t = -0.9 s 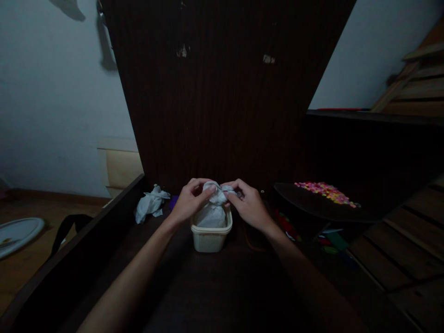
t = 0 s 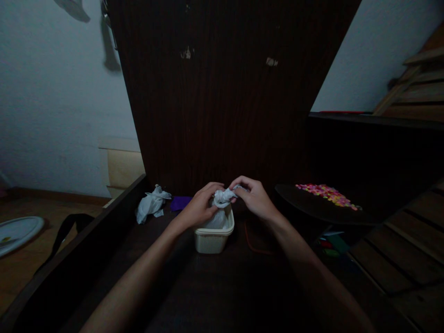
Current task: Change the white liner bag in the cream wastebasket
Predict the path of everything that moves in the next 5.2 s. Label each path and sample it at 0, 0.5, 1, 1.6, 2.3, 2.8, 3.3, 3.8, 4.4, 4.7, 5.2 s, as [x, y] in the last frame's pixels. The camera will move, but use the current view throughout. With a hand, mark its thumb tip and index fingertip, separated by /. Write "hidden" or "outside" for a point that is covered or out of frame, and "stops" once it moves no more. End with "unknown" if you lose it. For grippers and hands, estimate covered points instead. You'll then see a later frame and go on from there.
white plastic liner bag: [221, 203] [222, 203] [223, 204] [224, 203] [224, 200] [224, 201] [225, 201] [224, 201] [222, 199] [224, 200] [230, 198]
left hand: [221, 205]/[228, 194] [216, 207]/[223, 202] [225, 205]/[234, 200] [216, 207]/[224, 207] [220, 207]/[229, 196] [219, 207]/[230, 194] [219, 207]/[229, 196] [219, 209]/[228, 196] [225, 207]/[228, 195] [227, 210]/[227, 200] [228, 210]/[226, 207]
right hand: [232, 189]/[229, 190] [237, 185]/[241, 186] [229, 195]/[229, 194] [237, 188]/[235, 186] [239, 186]/[239, 180] [239, 189]/[233, 182] [244, 184]/[243, 179] [267, 165]/[266, 164] [225, 188]/[228, 196] [221, 189]/[225, 188] [232, 176]/[237, 180]

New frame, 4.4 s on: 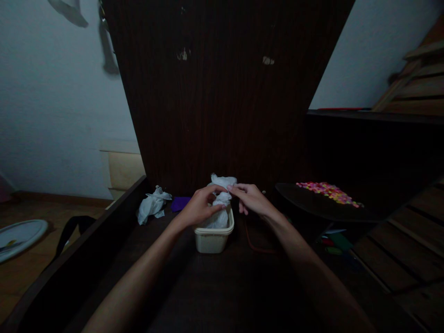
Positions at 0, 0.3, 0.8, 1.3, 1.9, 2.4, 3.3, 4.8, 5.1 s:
white plastic liner bag: [222, 199] [223, 199] [229, 197] [230, 190] [231, 193] [228, 191] [226, 185] [237, 178] [232, 191]
left hand: [225, 206]/[228, 194] [226, 209]/[227, 200] [227, 209]/[225, 207] [233, 197]/[231, 188] [229, 203]/[230, 204] [223, 197]/[223, 202] [237, 176]/[231, 167] [204, 219]/[206, 200] [201, 217]/[203, 200]
right hand: [224, 188]/[228, 196] [220, 188]/[225, 188] [231, 175]/[236, 179] [234, 170]/[232, 173] unknown

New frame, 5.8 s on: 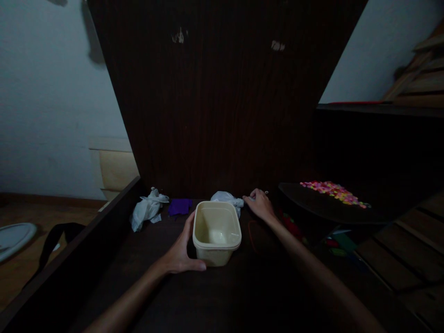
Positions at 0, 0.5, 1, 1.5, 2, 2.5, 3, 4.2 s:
left hand: [205, 271]/[197, 210] [211, 268]/[202, 218] [210, 269]/[205, 225] [212, 270]/[205, 221] [212, 270]/[207, 224] [212, 271]/[206, 220] [208, 278]/[204, 220] [141, 216]/[145, 217]
right hand: [244, 197]/[248, 198] [230, 206]/[234, 207] [242, 216]/[239, 198] [224, 252]/[231, 216] [219, 253]/[229, 218] [218, 254]/[230, 219] [217, 264]/[223, 230] [218, 265]/[224, 230]

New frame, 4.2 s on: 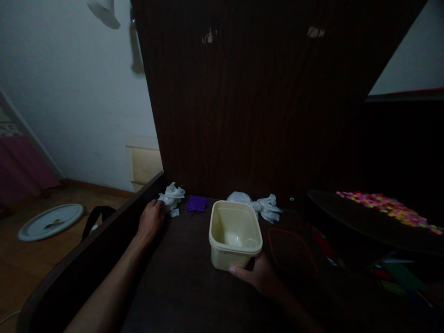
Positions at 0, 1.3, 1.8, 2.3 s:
white plastic liner bag: [171, 199] [179, 152] [202, 145] [216, 150]
left hand: [162, 208]/[165, 208] [169, 138]/[167, 146] [202, 135]/[199, 143] [239, 203]/[220, 138]
right hand: [233, 268]/[241, 233] [244, 213]/[238, 189] [228, 178]/[224, 183] [248, 161]/[246, 168]

